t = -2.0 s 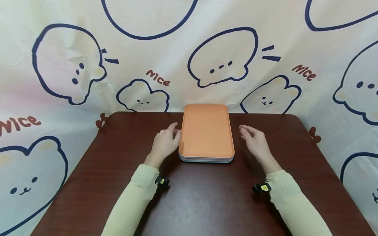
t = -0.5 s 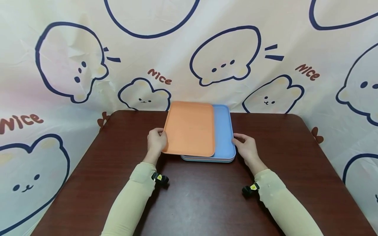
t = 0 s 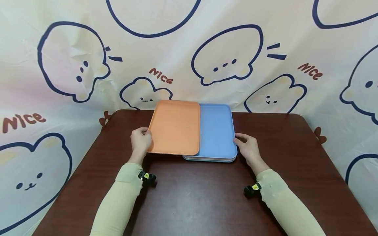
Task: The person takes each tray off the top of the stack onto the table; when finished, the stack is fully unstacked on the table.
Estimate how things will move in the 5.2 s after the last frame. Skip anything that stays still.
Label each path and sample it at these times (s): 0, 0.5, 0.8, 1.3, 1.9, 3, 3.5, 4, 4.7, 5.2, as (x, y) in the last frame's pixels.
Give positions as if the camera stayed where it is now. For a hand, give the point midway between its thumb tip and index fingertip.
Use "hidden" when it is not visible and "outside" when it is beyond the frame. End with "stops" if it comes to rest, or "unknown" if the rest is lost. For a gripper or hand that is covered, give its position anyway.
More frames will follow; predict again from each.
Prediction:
orange tray: (176, 127) (153, 127) (144, 129) (137, 130) (134, 131) stops
blue tray: (213, 131) (213, 131) (213, 131) (213, 131) (213, 131) (213, 131) (213, 131) (207, 127) (196, 127) (185, 127)
left hand: (146, 130) (123, 132) (114, 133) (106, 134) (104, 136) (142, 129) (169, 136) (180, 138) (169, 139) (158, 139)
right hand: (231, 136) (231, 136) (231, 137) (230, 137) (230, 137) (233, 135) (232, 137) (230, 139) (219, 138) (209, 138)

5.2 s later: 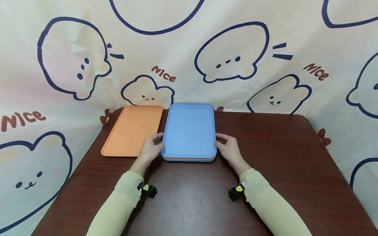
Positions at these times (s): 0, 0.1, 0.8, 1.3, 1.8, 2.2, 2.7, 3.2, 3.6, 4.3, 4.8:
blue tray: (190, 130) (188, 130) (179, 129) (179, 129) (179, 129) (183, 128) (191, 131) (207, 130) (220, 128) (231, 132) (230, 134)
left hand: (160, 138) (158, 138) (149, 137) stops
right hand: (211, 138) (209, 138) (199, 138) (199, 137) (200, 137) (205, 135) (213, 136) (231, 137) (244, 137) (255, 140) (252, 142)

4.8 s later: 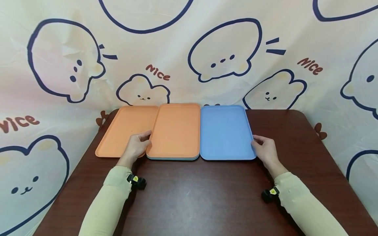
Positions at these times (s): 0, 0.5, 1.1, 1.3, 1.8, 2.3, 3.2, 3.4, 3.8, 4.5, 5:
orange tray: (175, 130) (175, 130) (175, 130) (175, 130) (175, 130) (175, 130) (175, 130) (176, 129) (179, 129) (189, 127) (208, 125)
right hand: (249, 139) (248, 140) (238, 132) (229, 132) (210, 133) (197, 134) (195, 136) (195, 134) (199, 132) (211, 132) (232, 131)

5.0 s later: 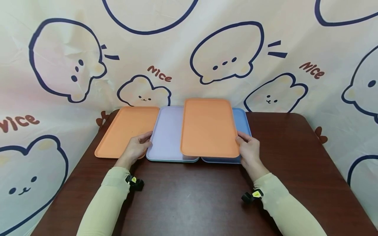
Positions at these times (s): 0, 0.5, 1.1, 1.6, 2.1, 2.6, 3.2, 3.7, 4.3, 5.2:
orange tray: (209, 127) (226, 129) (252, 132) (272, 135) (281, 135) (278, 136) stops
right hand: (233, 133) (251, 135) (278, 139) (301, 144) (311, 142) (308, 143) (308, 142) (286, 134) (250, 130) (207, 136)

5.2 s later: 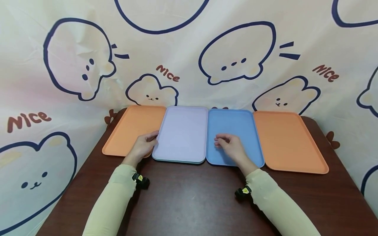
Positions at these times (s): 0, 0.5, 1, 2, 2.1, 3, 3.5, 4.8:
lavender tray: (182, 133) (182, 133) (182, 133) (196, 135) (198, 135) (212, 158) (209, 177) (204, 198)
right hand: (213, 137) (203, 138) (202, 140) (218, 131) (220, 131) (231, 139) (226, 150) (214, 166)

